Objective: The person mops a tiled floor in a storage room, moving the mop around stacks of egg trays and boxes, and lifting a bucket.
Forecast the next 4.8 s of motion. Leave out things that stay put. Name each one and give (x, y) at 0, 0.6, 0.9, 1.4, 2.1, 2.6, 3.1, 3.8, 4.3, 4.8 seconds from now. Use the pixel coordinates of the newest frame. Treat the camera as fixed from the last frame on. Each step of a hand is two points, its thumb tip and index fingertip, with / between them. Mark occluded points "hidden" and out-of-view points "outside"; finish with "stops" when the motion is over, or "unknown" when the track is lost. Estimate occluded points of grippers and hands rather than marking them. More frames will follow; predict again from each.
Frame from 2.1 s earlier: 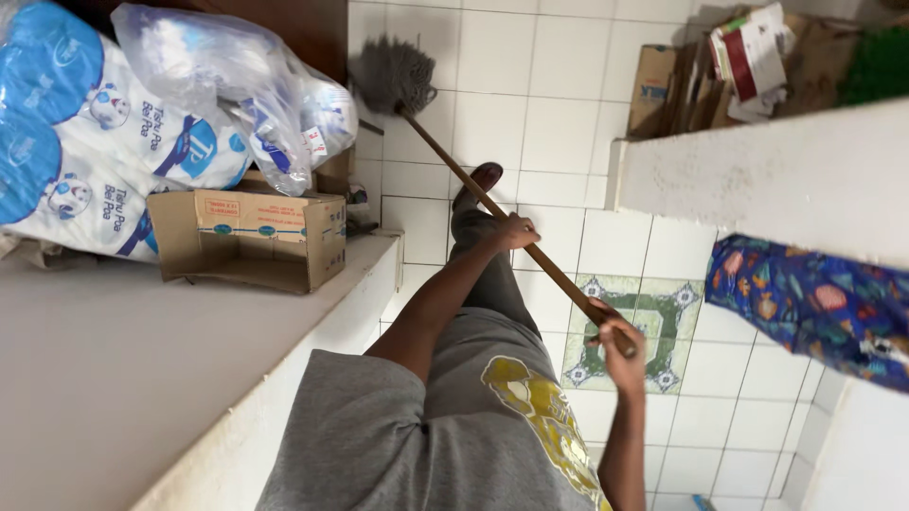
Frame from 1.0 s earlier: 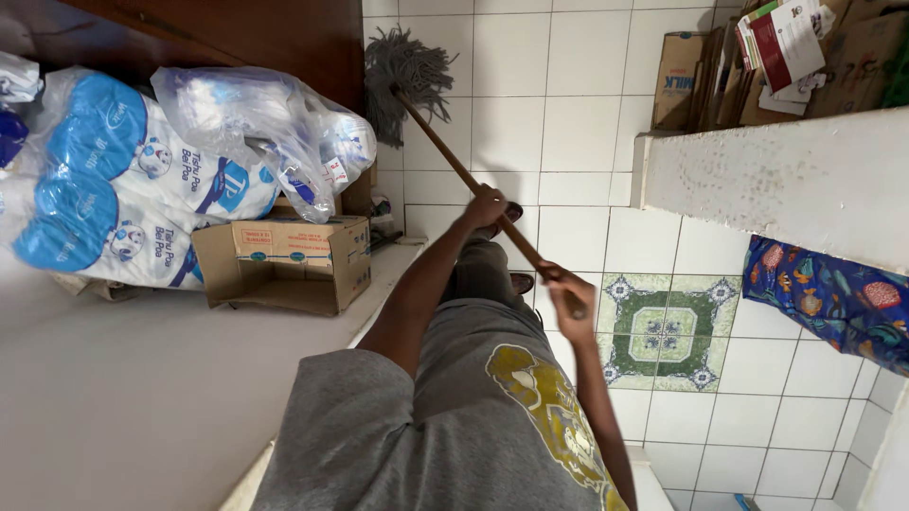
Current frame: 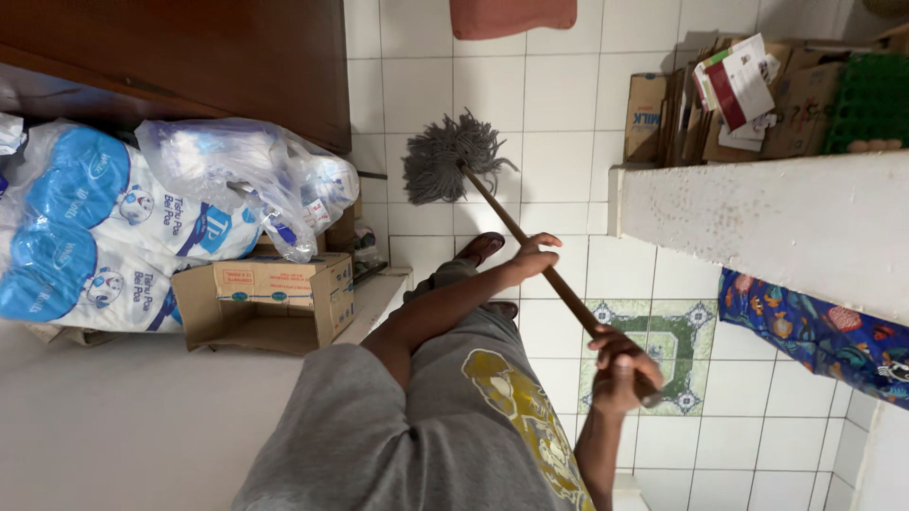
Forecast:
grey string mop with wooden handle: (501, 213) (440, 113) (452, 126) (541, 212) (532, 143) (577, 239) (600, 177) (617, 191) (598, 270) (545, 253)
left hand: (557, 256)/(562, 243) (481, 171)/(468, 167) (499, 194)/(492, 197) (566, 266)/(564, 270) (549, 208)/(541, 214) (580, 299)/(575, 305) (585, 242)/(579, 249) (594, 294)/(584, 255) (608, 327)/(595, 326) (584, 305)/(570, 307)
right hand: (625, 360)/(612, 361) (478, 229)/(483, 232) (502, 273)/(507, 282) (607, 373)/(601, 396) (542, 307)/(550, 325) (611, 409)/(601, 439) (553, 326)/(559, 350) (566, 362)/(563, 372) (655, 488)/(630, 478) (696, 481)/(675, 472)

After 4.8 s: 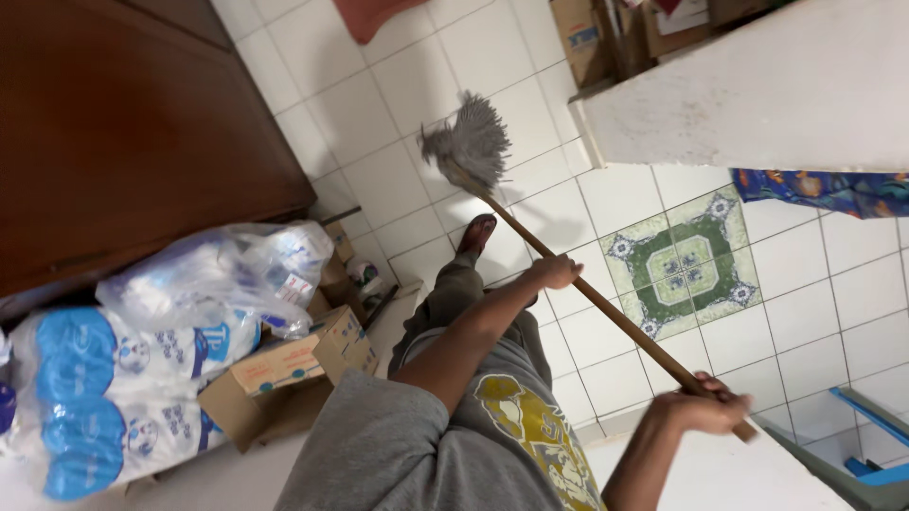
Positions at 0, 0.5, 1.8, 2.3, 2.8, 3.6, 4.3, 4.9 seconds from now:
grey string mop with wooden handle: (521, 231) (410, 196) (432, 328) (353, 291) (355, 261) (384, 286) (420, 282) (445, 327)
left hand: (581, 264)/(570, 270) (475, 219)/(466, 224) (497, 327)/(491, 323) (427, 311)/(421, 291) (435, 258)/(444, 268) (468, 251)/(455, 241) (488, 271)/(496, 267) (518, 315)/(514, 312)
right hand: (750, 403)/(726, 401) (567, 288)/(559, 305) (560, 438)/(554, 435) (423, 327)/(419, 326) (454, 338)/(461, 331) (515, 336)/(523, 339) (552, 419)/(548, 420) (623, 420)/(635, 421)

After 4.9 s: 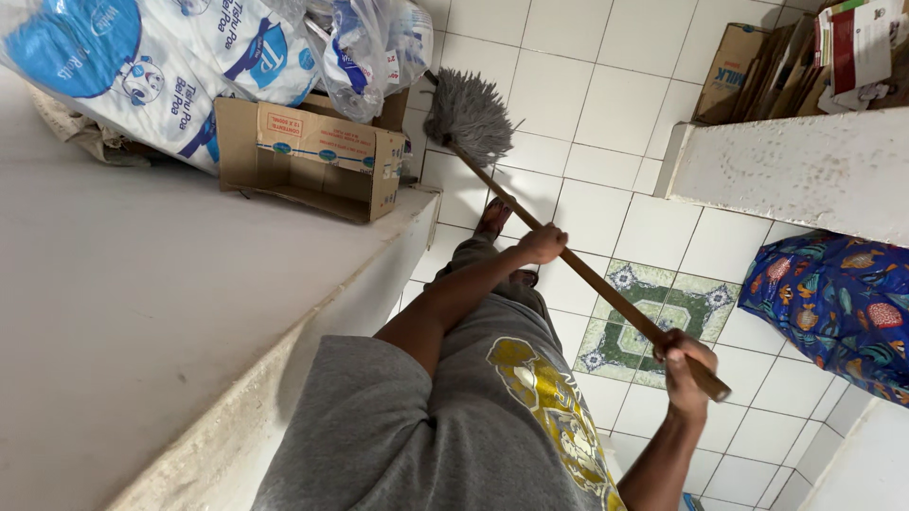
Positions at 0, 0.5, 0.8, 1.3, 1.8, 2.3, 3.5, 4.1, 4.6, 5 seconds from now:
grey string mop with wooden handle: (508, 200) (486, 228) (469, 237) (471, 242) (457, 235) (504, 274) (497, 155) (551, 234) (592, 199) (605, 198)
left hand: (563, 244)/(558, 241) (547, 262)/(544, 263) (523, 273)/(522, 259) (535, 303)/(510, 279) (506, 275)/(493, 265) (556, 321)/(548, 328) (544, 218)/(523, 187) (597, 303)/(586, 308) (601, 261)/(586, 251) (601, 277)/(587, 241)
right hand: (671, 352)/(667, 365) (624, 381)/(636, 394) (575, 410)/(563, 404) (573, 393)/(557, 383) (520, 391)/(513, 389) (618, 450)/(605, 443) (581, 286)/(572, 282) (658, 440)/(651, 435) (587, 385)/(594, 400) (591, 336)/(588, 340)

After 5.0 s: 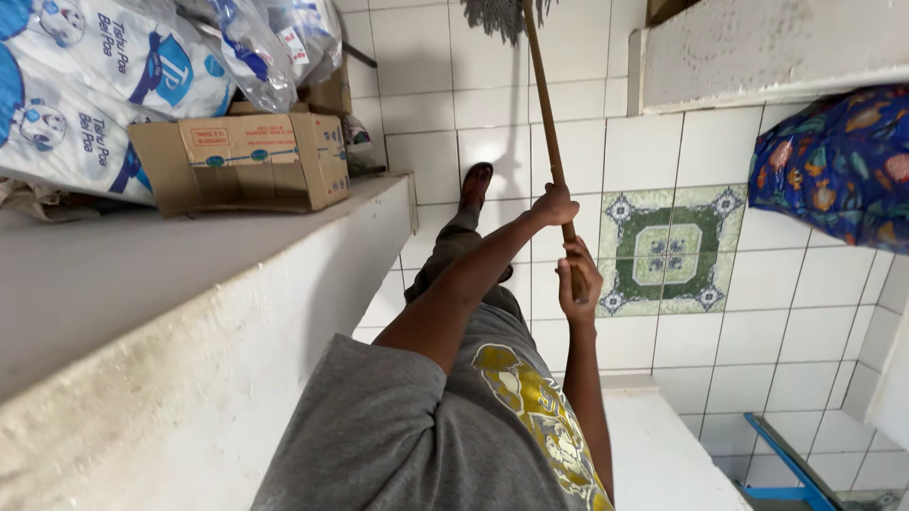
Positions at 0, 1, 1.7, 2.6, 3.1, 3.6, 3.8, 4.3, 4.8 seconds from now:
grey string mop with wooden handle: (547, 116) (596, 246) (635, 186) (612, 275) (530, 217) (454, 211) (486, 247) (556, 298) (528, 282)
left hand: (573, 204)/(550, 173) (601, 299)/(588, 297) (636, 262)/(619, 227) (671, 343)/(631, 355) (601, 254)/(578, 270) (509, 228)/(495, 224) (537, 258)/(532, 253) (622, 295)/(615, 297) (603, 295)/(598, 295)
right hand: (561, 260)/(560, 265) (583, 439)/(582, 446) (631, 327)/(626, 330) outside/(763, 502) (748, 359)/(727, 360) (581, 303)/(570, 312) (615, 352)/(612, 361) (746, 412)/(727, 414) (725, 372)/(711, 386)

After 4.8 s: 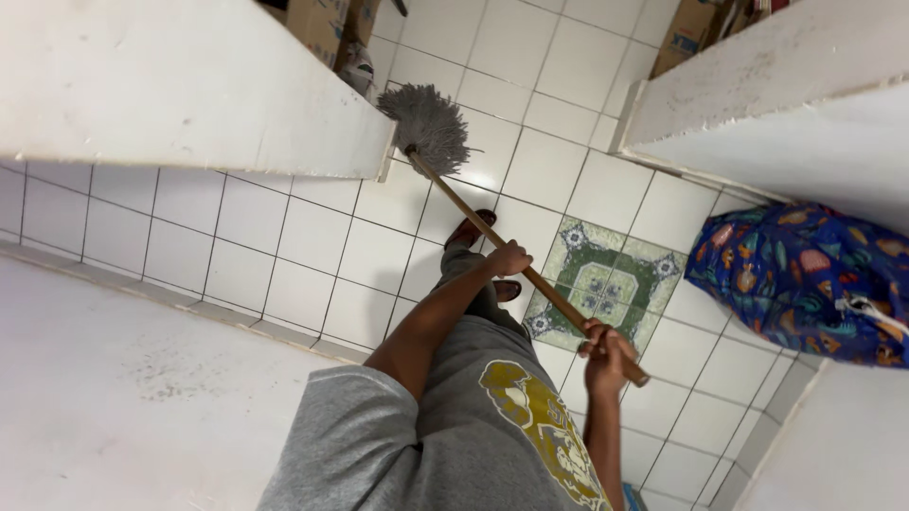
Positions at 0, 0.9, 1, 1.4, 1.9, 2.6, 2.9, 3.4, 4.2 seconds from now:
grey string mop with wooden handle: (466, 210) (548, 174) (544, 157) (483, 108) (467, 110) (482, 43) (470, 37) (489, 87) (599, 190)
left hand: (531, 260)/(527, 263) (594, 237)/(600, 222) (597, 220)/(601, 208) (532, 162)/(534, 156) (524, 187)/(528, 171) (532, 117)/(531, 120) (534, 111)/(528, 120) (552, 177)/(554, 166) (604, 269)/(605, 266)
right hand: (615, 330)/(599, 343) (651, 350)/(644, 348) (662, 332)/(654, 329) (573, 251)/(562, 254) (557, 262)/(550, 265) (551, 139)/(535, 147) (545, 124)/(536, 130) (573, 224)/(565, 230) (604, 366)/(598, 370)

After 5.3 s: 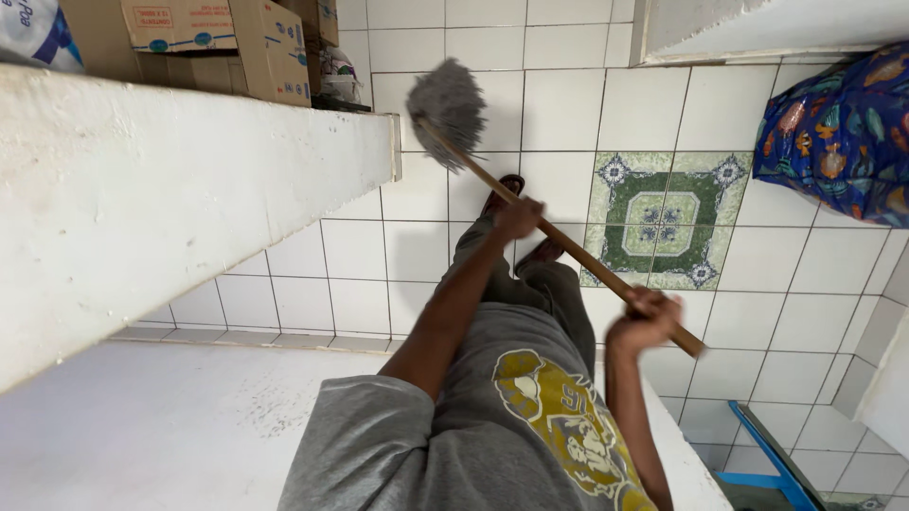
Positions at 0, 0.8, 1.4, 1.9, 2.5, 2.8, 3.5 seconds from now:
grey string mop with wooden handle: (484, 176) (593, 271) (616, 318) (479, 317) (425, 418) (347, 409) (324, 319)
left hand: (545, 205)/(538, 212) (646, 271)/(640, 267) (654, 280)/(649, 292) (530, 294)/(535, 300) (419, 370)/(419, 352) (358, 428)/(362, 409) (274, 411)/(278, 392)
right hand: (676, 300)/(659, 307) (762, 431)/(754, 445) (742, 459)/(728, 448) (603, 452)/(605, 453) (458, 430)/(474, 429) (337, 427)/(365, 416) (302, 330)/(322, 322)

